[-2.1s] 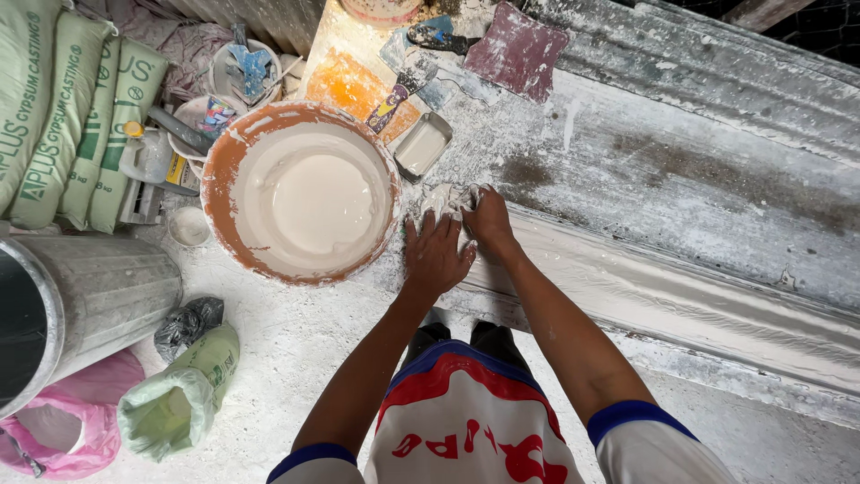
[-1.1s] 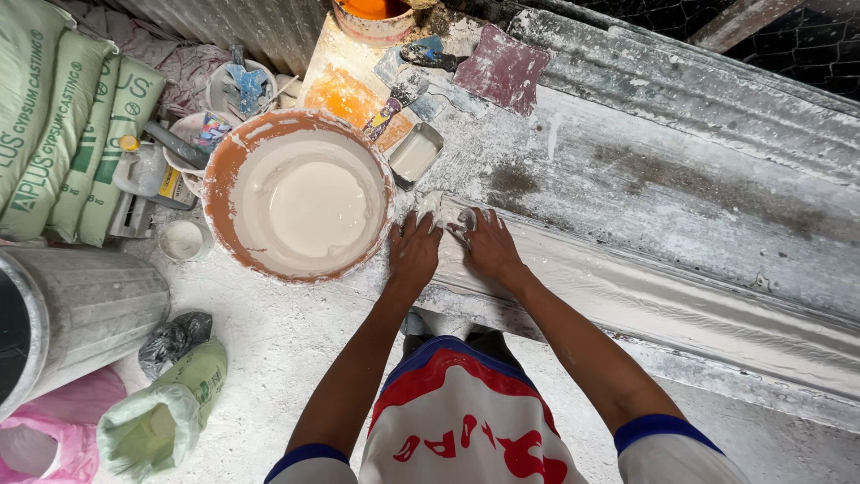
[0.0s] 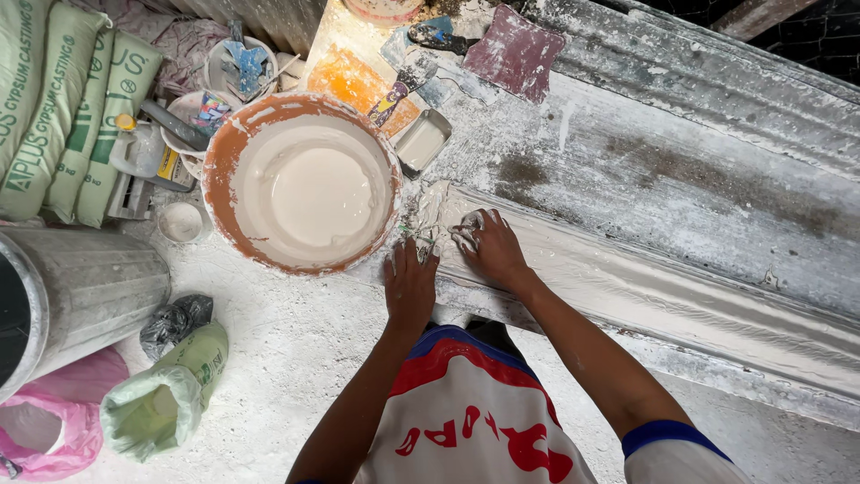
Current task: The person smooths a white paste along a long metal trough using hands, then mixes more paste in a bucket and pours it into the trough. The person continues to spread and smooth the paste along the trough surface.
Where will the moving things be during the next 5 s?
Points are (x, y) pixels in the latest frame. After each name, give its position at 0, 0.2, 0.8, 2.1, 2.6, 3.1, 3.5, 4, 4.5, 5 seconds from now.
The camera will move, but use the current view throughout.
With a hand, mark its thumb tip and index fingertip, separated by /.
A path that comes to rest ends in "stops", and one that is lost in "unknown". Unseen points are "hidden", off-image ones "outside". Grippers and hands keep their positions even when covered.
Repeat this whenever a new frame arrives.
left hand: (429, 271)/(432, 255) (433, 265)/(435, 252) (444, 240)/(441, 234) (460, 247)/(457, 231) (484, 261)/(474, 244) (437, 271)/(433, 252) (438, 268)/(435, 247) (458, 265)/(447, 247) (560, 253)/(548, 227) (549, 244)/(530, 224)
right hand: (463, 249)/(470, 237) (463, 244)/(467, 234) (474, 250)/(473, 244) (476, 267)/(485, 253) (489, 272)/(501, 244) (467, 258)/(485, 222) (511, 268)/(529, 232) (581, 284)/(598, 253) (576, 273)/(587, 238) (623, 240)/(619, 219)

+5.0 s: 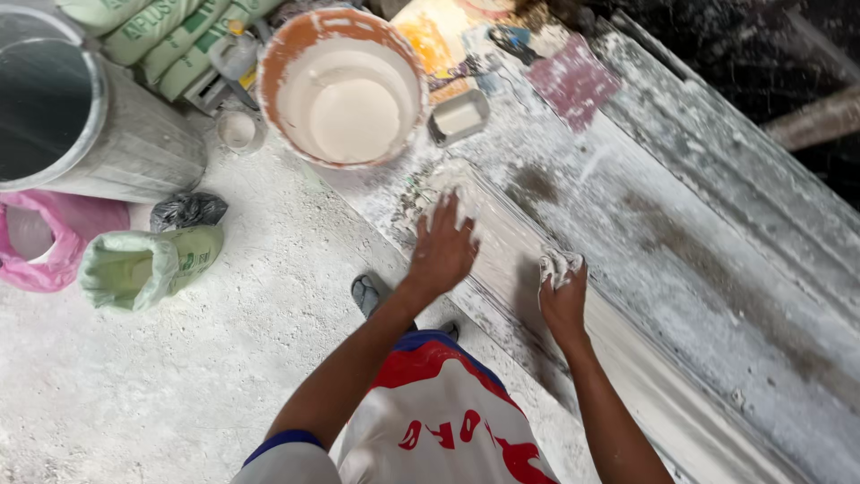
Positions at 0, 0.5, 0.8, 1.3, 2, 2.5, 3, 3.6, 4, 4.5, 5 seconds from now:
orange plastic bucket: (343, 89) (343, 89) (356, 138) (356, 148) (349, 152) (354, 152) (348, 151) (345, 141) stops
left hand: (476, 240)/(468, 217) (271, 112)/(249, 93) (286, 107)/(285, 100) (292, 126)/(288, 110) (286, 129)/(281, 118) (287, 127)/(284, 118) (281, 123)/(277, 114) (276, 112)/(269, 101) (278, 116)/(274, 106) stops
right hand: (544, 271)/(548, 252) (415, 130)/(430, 112) (333, 134)/(346, 119) (349, 177)/(343, 172) (376, 207)/(398, 197) (376, 193)/(385, 196) (390, 196)/(397, 195) (377, 205)/(384, 209) (386, 179)/(393, 182) (387, 179)/(392, 181) (381, 177)/(386, 178)

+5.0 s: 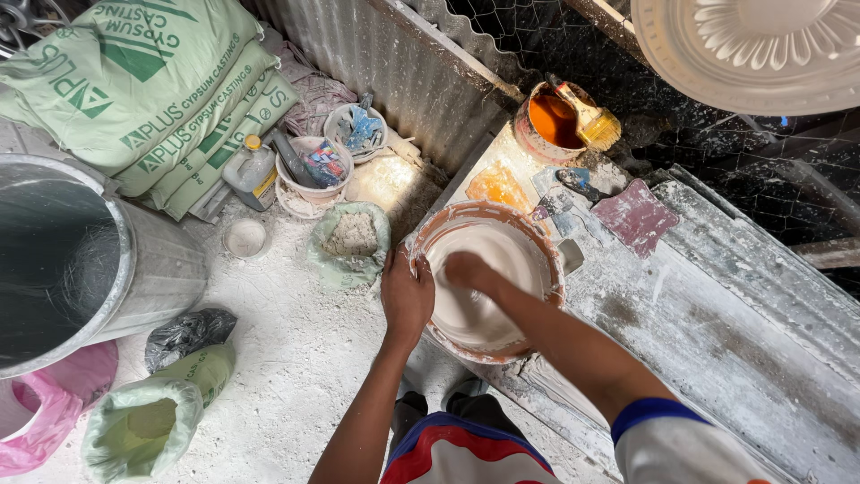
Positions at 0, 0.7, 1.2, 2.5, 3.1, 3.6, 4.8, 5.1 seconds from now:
right hand: (452, 276)/(453, 275) (465, 314)/(463, 312) (468, 310)/(462, 304) (450, 303)/(448, 301) (452, 320)/(443, 307) (458, 328)/(456, 326) (457, 291)/(468, 287) (448, 339)/(455, 330)

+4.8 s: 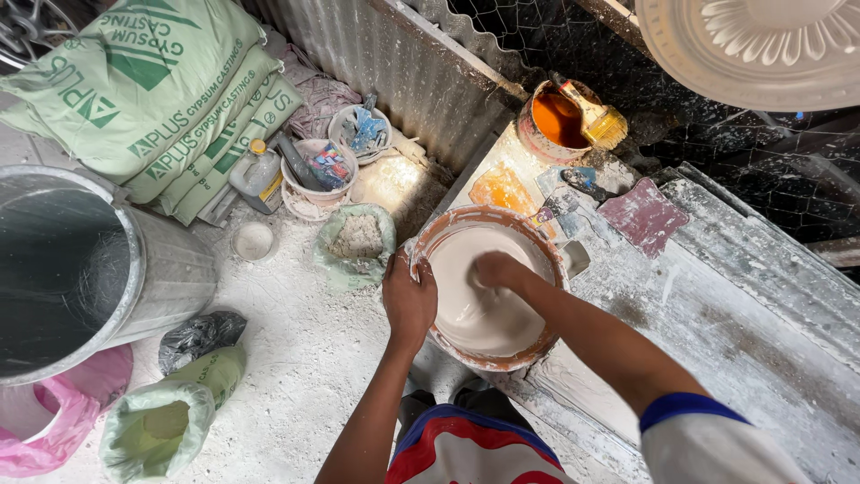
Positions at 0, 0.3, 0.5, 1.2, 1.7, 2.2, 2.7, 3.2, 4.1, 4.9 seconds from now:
orange plastic bucket: (492, 288) (491, 285) (488, 285) (485, 277) (485, 287) (481, 300) (481, 286) (473, 265) (492, 235) (507, 228)
left hand: (422, 263)/(412, 252) (420, 258)/(409, 241) (419, 260)/(412, 243) (413, 255)/(409, 247) (413, 266)/(405, 252) (410, 280)/(403, 269) (408, 274)/(402, 258) (402, 273)/(379, 254) (452, 198)/(438, 187) (478, 214)/(478, 214)
right hand: (467, 279)/(478, 274) (458, 327)/(466, 318) (471, 289)/(477, 282) (483, 260)/(487, 256) (456, 278)/(461, 288) (493, 267)/(501, 278) (533, 281)/(527, 274) (566, 277)/(561, 277) (548, 253)/(540, 255) (542, 237)/(540, 241)

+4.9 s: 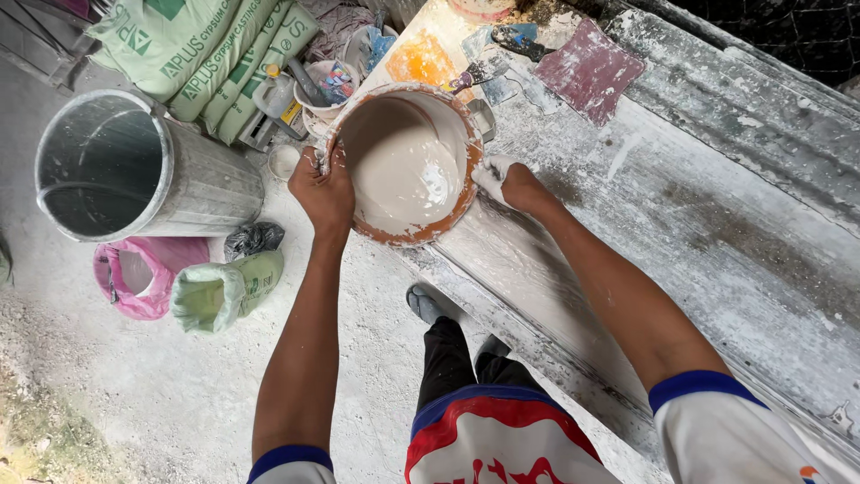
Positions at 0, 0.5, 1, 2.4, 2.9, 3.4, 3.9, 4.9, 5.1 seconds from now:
orange plastic bucket: (404, 164) (398, 163) (403, 165) (777, 347) outside outside outside outside outside
left hand: (337, 147)/(337, 147) (334, 153)/(333, 171) (341, 161)/(341, 173) (781, 411)/(775, 429) outside outside outside outside outside
right hand: (473, 175)/(480, 181) (468, 170)/(477, 174) (471, 170)/(480, 176) (799, 326)/(786, 319) outside outside outside outside outside

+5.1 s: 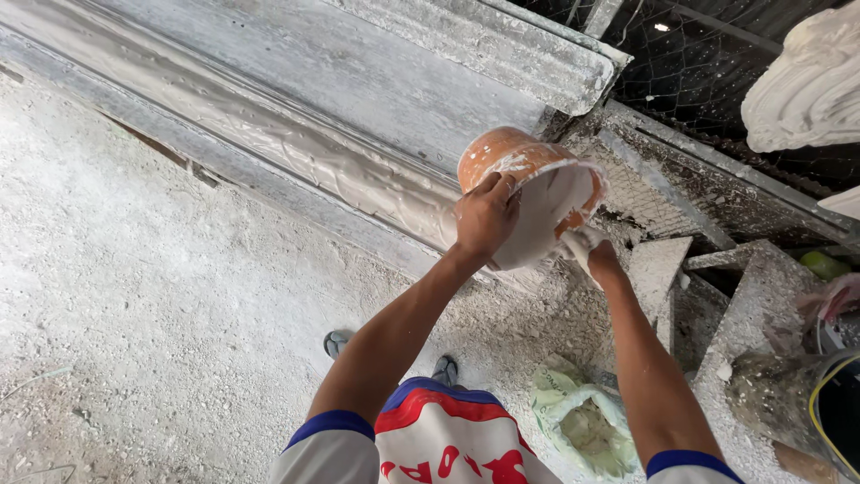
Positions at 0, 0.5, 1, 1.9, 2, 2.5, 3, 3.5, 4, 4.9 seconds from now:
orange plastic bucket: (531, 196) (535, 192) (478, 231) (532, 214) (543, 219) (505, 211) (320, 146) (116, 97) outside outside
left hand: (516, 195)/(512, 186) (502, 184)/(497, 178) (438, 205)/(433, 197) (535, 223)/(534, 206) (547, 233)/(543, 220) (451, 211)/(449, 214) (268, 170)/(267, 171) (57, 126)/(61, 146) outside outside
right hand: (564, 234)/(564, 242) (522, 215)/(529, 210) (489, 185)/(473, 179) (521, 213)/(499, 211) (535, 217)/(515, 211) (461, 204)/(464, 184) (460, 159)/(466, 143) (355, 121)/(361, 113) (242, 66)/(248, 64) (163, 30)/(170, 32)

